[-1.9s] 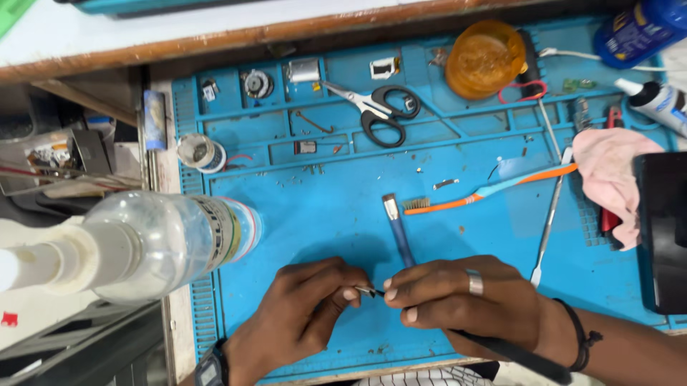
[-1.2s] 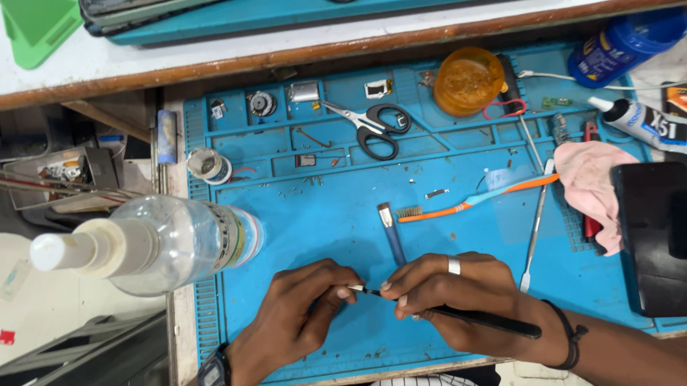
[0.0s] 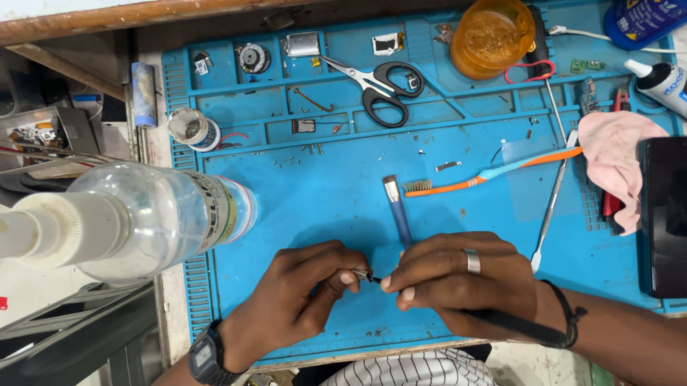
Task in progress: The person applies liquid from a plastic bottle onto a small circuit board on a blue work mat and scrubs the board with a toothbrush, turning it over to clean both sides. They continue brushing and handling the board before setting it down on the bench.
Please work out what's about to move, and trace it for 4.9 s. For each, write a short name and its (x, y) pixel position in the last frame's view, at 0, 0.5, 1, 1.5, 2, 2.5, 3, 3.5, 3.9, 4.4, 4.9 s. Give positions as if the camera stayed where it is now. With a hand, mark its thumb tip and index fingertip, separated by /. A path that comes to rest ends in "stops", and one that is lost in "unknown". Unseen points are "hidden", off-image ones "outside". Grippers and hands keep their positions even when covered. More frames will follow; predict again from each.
small green USB circuit board: (361, 274) (361, 268) (348, 249) (351, 262) (360, 245) (370, 228) (383, 231) (388, 237) (394, 237) (378, 218) (381, 223)
dark metal tweezers: (483, 315) (468, 218) (457, 144) stops
blue double-ended brush: (403, 226) (403, 226) (403, 226) (558, 226) (603, 251) (613, 330) (526, 298) (512, 290) (511, 289) (543, 287) (501, 285)
left hand: (347, 275)/(361, 270) (349, 272)/(357, 264) (340, 252)/(348, 240) (338, 256)/(349, 250) (333, 302)/(343, 272) (380, 241)/(388, 220) (379, 234)/(395, 230) (382, 235)/(397, 235) (383, 236)/(400, 235) (369, 217)/(386, 216) (376, 227)/(393, 222)
right hand: (418, 298)/(411, 298) (489, 148)/(512, 128) (391, 255)/(438, 241) (493, 257)/(481, 230) (533, 270)/(514, 230) (523, 292)/(563, 260) (442, 268)/(446, 248) (433, 267)/(434, 251) (437, 274)/(434, 259) (457, 258)/(474, 227) (431, 262)/(443, 238)

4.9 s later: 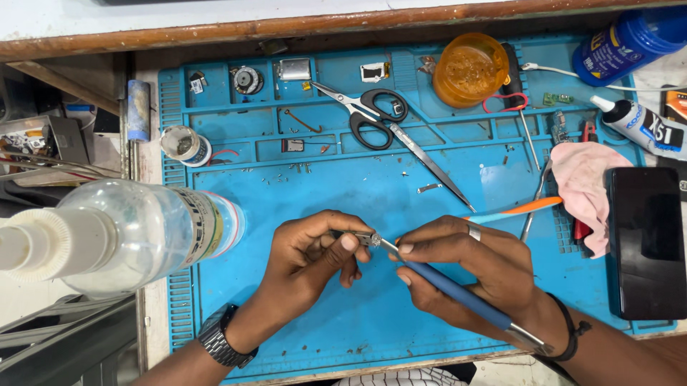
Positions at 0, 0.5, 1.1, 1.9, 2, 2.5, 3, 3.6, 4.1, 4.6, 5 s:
small green USB circuit board: (357, 236) (366, 248) (367, 246) (367, 238) (364, 251) (354, 249) (354, 259) (364, 234) stops
blue double-ended brush: (462, 295) (482, 278) (460, 307) (480, 269) (450, 255) (421, 206) (474, 239) (454, 266) (438, 235) (448, 242) (459, 235)
left hand: (353, 240)/(370, 235) (359, 249)/(375, 248) (356, 242)/(374, 242) (371, 248)/(373, 232) (380, 262)/(380, 249) (376, 254)/(362, 240) (355, 266)/(378, 256) (349, 247)/(343, 232) stops
right hand: (403, 273)/(413, 251) (413, 273)/(415, 250) (399, 279)/(409, 264) (428, 263)/(436, 254) (398, 262)/(425, 251) (410, 238)/(415, 214) (476, 210)/(459, 193) (410, 260)/(403, 238) (403, 242)/(395, 231) (407, 246)/(404, 241) (412, 237)/(413, 233)

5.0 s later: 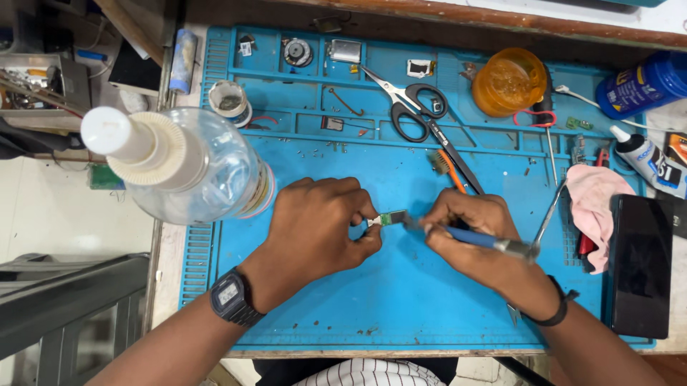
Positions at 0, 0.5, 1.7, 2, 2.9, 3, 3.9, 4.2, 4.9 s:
blue double-ended brush: (472, 237) (473, 231) (471, 244) (475, 238) (440, 218) (437, 218) (431, 223) (435, 217) (455, 209)
right hand: (427, 233)/(428, 229) (430, 225)/(427, 218) (429, 244)/(426, 237) (429, 237)/(426, 231) (397, 229)/(397, 218) (397, 229)/(395, 221) (390, 226)/(396, 209) (399, 224)/(397, 212) (422, 218)/(420, 214)

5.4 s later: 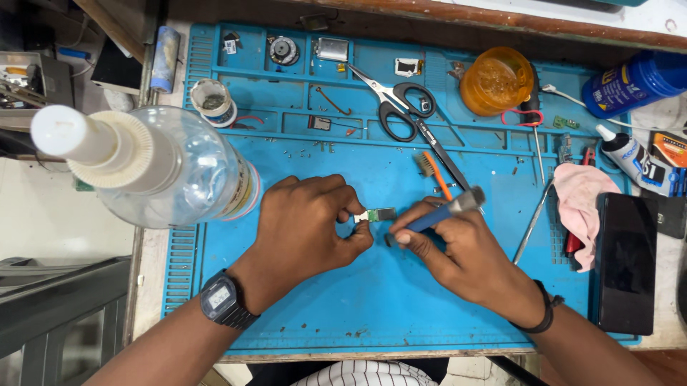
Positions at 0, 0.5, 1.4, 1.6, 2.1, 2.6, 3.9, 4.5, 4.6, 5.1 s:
small green USB circuit board: (375, 216) (393, 231) (376, 228) stops
blue double-ended brush: (435, 217) (476, 229) (436, 227) (441, 207) (436, 207) (448, 207) (466, 192) (455, 207) (446, 209) (455, 211)
left hand: (361, 226)/(353, 217) (380, 234)/(370, 229) (370, 237)/(364, 231) (369, 238)/(363, 232) (371, 237)/(364, 231) (368, 239)/(358, 232) stops
right hand: (402, 236)/(400, 231) (421, 236)/(420, 221) (398, 238)/(400, 232) (402, 225)/(401, 222) (399, 232)/(397, 229) (406, 225)/(404, 219) (418, 206)/(417, 205) (412, 222)/(411, 217) (408, 229)/(411, 226) (408, 225)/(405, 219)

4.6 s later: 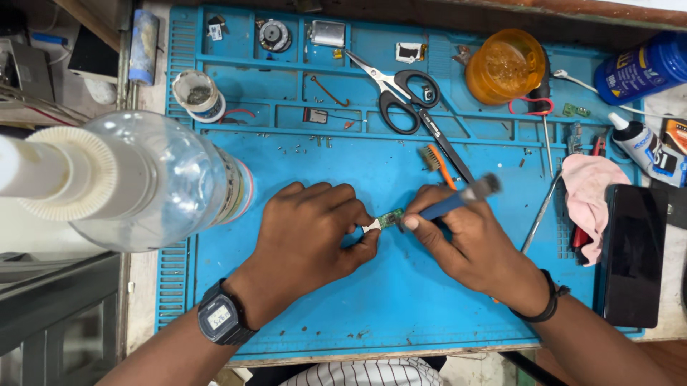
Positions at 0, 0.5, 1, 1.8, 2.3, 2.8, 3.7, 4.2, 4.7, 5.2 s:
blue double-ended brush: (448, 204) (465, 206) (460, 209) (472, 203) (599, 211) (516, 252) outside outside outside outside
orange and light blue toothbrush: (449, 180) (449, 180) (449, 180) (449, 180) (449, 180) (449, 180) (449, 180) (449, 180) (449, 180) (472, 241)
clear plastic spray bottle: (133, 180) (133, 180) (133, 180) (133, 180) (133, 180) (133, 180) (133, 180) (152, 173) (142, 181) (150, 161)
left hand: (371, 235)/(357, 228) (371, 236)/(357, 231) (372, 235)/(358, 230) (368, 236)/(357, 231) (372, 230)/(364, 212) (234, 299)/(191, 369) (193, 173)/outside (212, 151)/(20, 114) (237, 150)/outside (239, 144)/(13, 70)
right hand: (408, 225)/(411, 222) (409, 222)/(405, 215) (406, 228)/(407, 224) (413, 223)/(414, 223) (477, 213)/(459, 194) (427, 222)/(415, 186) (633, 45)/(633, 86) outside outside (425, 190)/(445, 180)

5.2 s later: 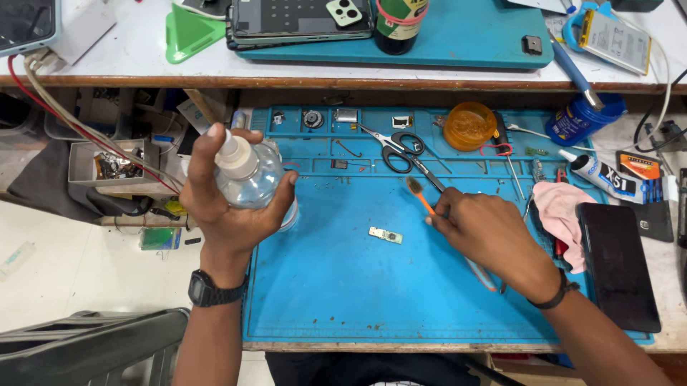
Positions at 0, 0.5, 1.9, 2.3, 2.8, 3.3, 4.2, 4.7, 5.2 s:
orange and light blue toothbrush: (451, 234) (352, 181) (319, 183) (324, 181) (325, 183) (431, 199) (446, 207) (436, 211) (430, 223)
left hand: (295, 173)/(219, 128) (291, 168)/(223, 135) (293, 164)/(226, 136) (294, 165)/(224, 127) (290, 165)/(229, 134) (361, 256)/(341, 265) (364, 242)/(370, 230) stops
right hand: (427, 217)/(444, 211) (336, 196)/(340, 166) (313, 208)/(318, 167) (317, 207)/(321, 166) (315, 209)/(323, 167) (417, 212)/(417, 190) (431, 222)/(428, 216) (428, 224)/(425, 218) (425, 231)/(422, 224)

